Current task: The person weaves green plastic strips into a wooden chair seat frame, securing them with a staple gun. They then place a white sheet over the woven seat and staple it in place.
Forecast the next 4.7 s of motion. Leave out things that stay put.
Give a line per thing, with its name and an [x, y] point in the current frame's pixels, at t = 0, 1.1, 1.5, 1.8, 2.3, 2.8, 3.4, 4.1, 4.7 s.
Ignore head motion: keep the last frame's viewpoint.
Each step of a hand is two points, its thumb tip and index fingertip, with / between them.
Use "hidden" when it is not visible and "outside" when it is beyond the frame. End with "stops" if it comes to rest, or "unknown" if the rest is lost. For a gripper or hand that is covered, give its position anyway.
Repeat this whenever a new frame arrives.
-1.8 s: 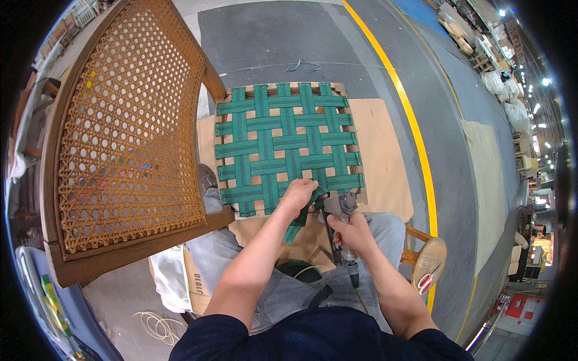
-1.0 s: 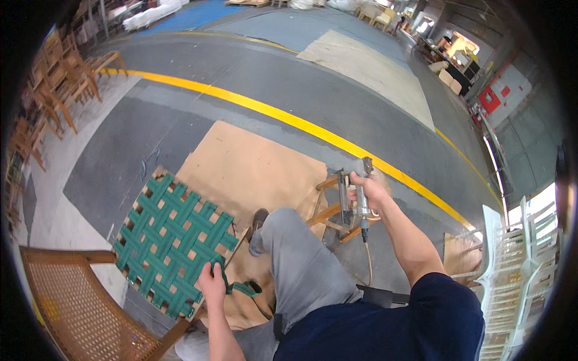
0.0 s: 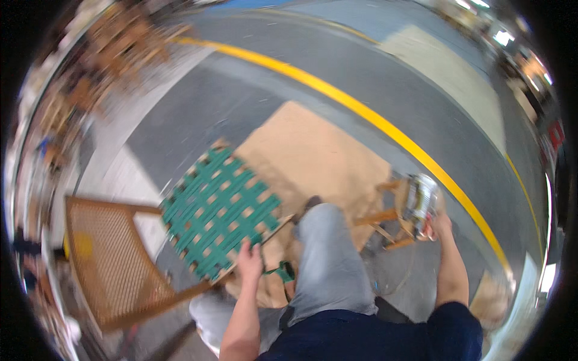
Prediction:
scissors with red and white handles: [428, 226] [280, 230] [279, 228] [399, 187] [424, 202] hidden hidden [434, 225] [434, 225]
long green webbing strap: [275, 271] [249, 266] [238, 266] [242, 290] [257, 285] [255, 313] [257, 301] [241, 265] [253, 247]
left hand: [255, 243]/[250, 239] [238, 247]/[245, 239] [227, 253]/[230, 243] [228, 283]/[231, 273] [249, 280]/[255, 273] [250, 310]/[252, 301] [249, 299]/[255, 290] [208, 247]/[211, 236] [205, 227]/[204, 221]
right hand: [426, 217]/[435, 208] [290, 232]/[281, 220] [280, 227]/[273, 216] [383, 187]/[397, 178] [415, 200]/[422, 190] [271, 182]/[281, 182] [282, 240]/[286, 244] [268, 266]/[262, 273] [299, 259]/[301, 258]

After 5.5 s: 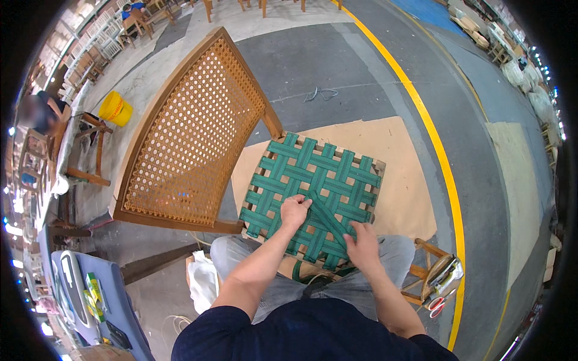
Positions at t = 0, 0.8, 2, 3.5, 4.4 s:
long green webbing strap: [331, 222] [310, 203] [323, 228] [329, 175] [310, 212]
left hand: [311, 200]/[305, 200] [302, 193]/[300, 199] [263, 271]/[263, 265] [341, 234]/[338, 240] [299, 208]/[300, 211]
right hand: [346, 235]/[352, 223] [327, 185]/[307, 195] [338, 196]/[337, 192] [343, 172]/[337, 167] [312, 206]/[311, 200]

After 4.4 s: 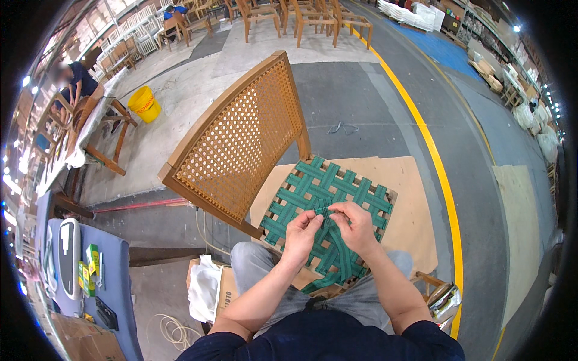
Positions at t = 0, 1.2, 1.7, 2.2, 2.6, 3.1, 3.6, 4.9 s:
pneumatic staple gun: [446, 304] [446, 304] [446, 304] [446, 304] [450, 301] [447, 299] [362, 169] [321, 168]
long green webbing strap: [331, 221] [321, 204] [323, 211] [324, 212] [321, 237] [326, 232] [334, 223] [334, 220]
left hand: [320, 218]/[321, 220] [295, 174]/[291, 166] [309, 186]/[307, 171] [310, 183]/[308, 168] [307, 183]/[307, 169] [306, 180]/[304, 166] [315, 182]/[311, 168] [316, 183]/[312, 169]
right hand: [333, 215]/[333, 209] [313, 172]/[314, 173] [310, 166]/[310, 166] [353, 174]/[355, 169] [445, 304]/[449, 307] [445, 298]/[453, 293] [361, 164]/[365, 164] [312, 165]/[317, 164]

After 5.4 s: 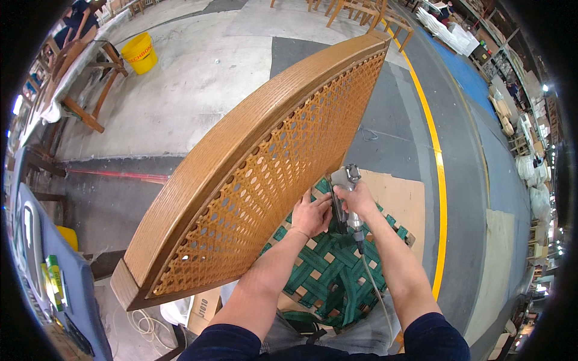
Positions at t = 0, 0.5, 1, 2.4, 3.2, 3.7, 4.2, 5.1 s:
wooden chair with cane back and green woven seat: [318, 255] [318, 255] [318, 255] [323, 221] [315, 193] [331, 200] [309, 202] [329, 205]
pneumatic staple gun: [349, 200] [351, 202] [367, 208] [424, 336] [420, 344] stops
long green webbing strap: [341, 255] [344, 253] [343, 245] [334, 266] [314, 256] [334, 287] [320, 258] [326, 268]
left hand: [329, 209]/[331, 200] [328, 209]/[330, 200] [325, 207]/[328, 197] [309, 277]/[312, 281] [332, 248]/[323, 253] [338, 341]/[331, 341] [304, 242]/[298, 245] [305, 244]/[295, 250]
right hand: [333, 188]/[336, 186] [335, 188]/[340, 186] [358, 198]/[360, 197] [431, 333]/[435, 335] [408, 292]/[407, 286] [344, 242]/[332, 249] [330, 273]/[323, 281] [324, 301]/[319, 311]

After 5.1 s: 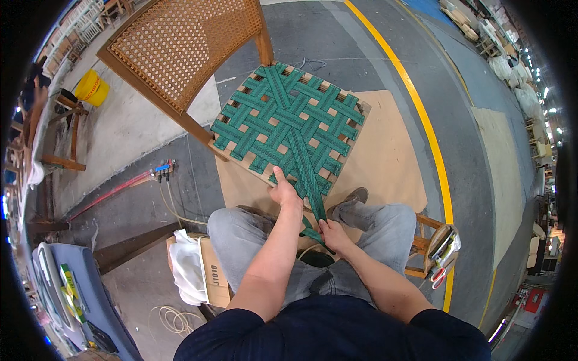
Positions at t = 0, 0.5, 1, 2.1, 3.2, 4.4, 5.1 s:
pneumatic staple gun: [445, 246] [445, 246] [445, 246] [448, 228] [334, 208] [339, 203] [332, 208]
long green webbing strap: [311, 188] [311, 190] [296, 195] [308, 196] [316, 187] [301, 194] [297, 197]
left hand: [274, 165]/[273, 179] [296, 193]/[290, 195] [321, 214]/[308, 222] [318, 215]/[306, 222] [324, 213]/[316, 218] [308, 168]/[313, 173] [307, 168]/[313, 173]
right hand: [319, 220]/[318, 233] [307, 215]/[314, 224] [311, 221]/[311, 219] [445, 211]/[447, 214] [319, 201]/[326, 206] [323, 199]/[328, 197] [317, 204]/[322, 205]

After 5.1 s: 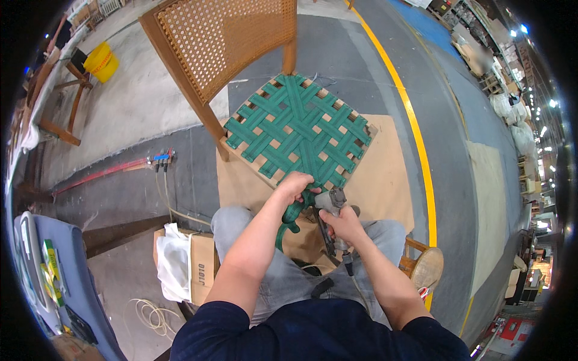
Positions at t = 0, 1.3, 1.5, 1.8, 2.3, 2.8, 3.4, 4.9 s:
wooden chair with cane back and green woven seat: [289, 119] [289, 119] [289, 119] [289, 119] [289, 119] [289, 119] [289, 119] [299, 147]
pneumatic staple gun: [333, 219] [429, 266] stops
scissors with red and white handles: [423, 293] [417, 300] [415, 294] [417, 293] [415, 249] [330, 204] [430, 270] hidden
long green webbing strap: [298, 206] [315, 225] [311, 233] [316, 240] [284, 217] [303, 227] [325, 203] [303, 252]
left hand: [314, 179]/[317, 184] [304, 214]/[310, 214] [308, 219]/[318, 222] [319, 229]/[327, 236] [285, 182]/[293, 189] [312, 192]/[315, 198] [327, 204]/[321, 201] [298, 250]/[291, 249]
right hand: [320, 213]/[324, 215] [431, 272]/[429, 275] [423, 284]/[427, 286] [415, 292]/[419, 290] [408, 246]/[415, 236] [330, 209]/[328, 196] [429, 256]/[433, 262] [359, 160]/[360, 168]

